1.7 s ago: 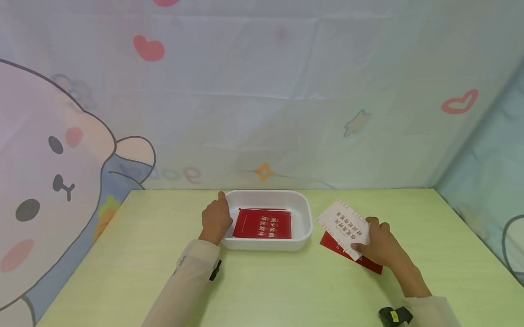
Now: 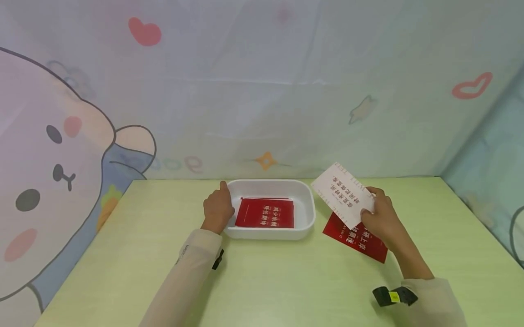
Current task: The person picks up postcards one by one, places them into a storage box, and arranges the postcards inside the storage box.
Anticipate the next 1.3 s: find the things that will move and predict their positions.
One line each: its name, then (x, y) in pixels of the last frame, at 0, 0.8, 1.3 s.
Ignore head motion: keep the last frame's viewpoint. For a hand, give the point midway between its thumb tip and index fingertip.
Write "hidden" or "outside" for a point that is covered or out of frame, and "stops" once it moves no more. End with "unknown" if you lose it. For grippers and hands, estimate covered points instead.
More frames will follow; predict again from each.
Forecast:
white postcard with red text: (343, 194) (321, 191) (304, 189)
right hand: (363, 197) (341, 190) (325, 188)

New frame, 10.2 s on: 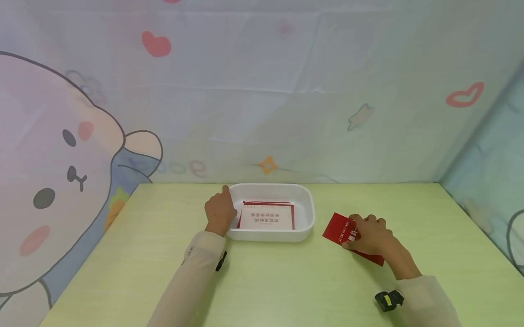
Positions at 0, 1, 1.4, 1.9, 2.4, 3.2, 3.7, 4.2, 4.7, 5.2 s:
red postcard with white text: (357, 239) (356, 238) (356, 239) (358, 239) (357, 239) (357, 237) (357, 236) (352, 229) (350, 224) (349, 215)
right hand: (348, 227) (352, 228) (352, 227) (354, 225) (354, 227) (354, 225) (352, 223) (358, 214) (360, 213) (364, 206)

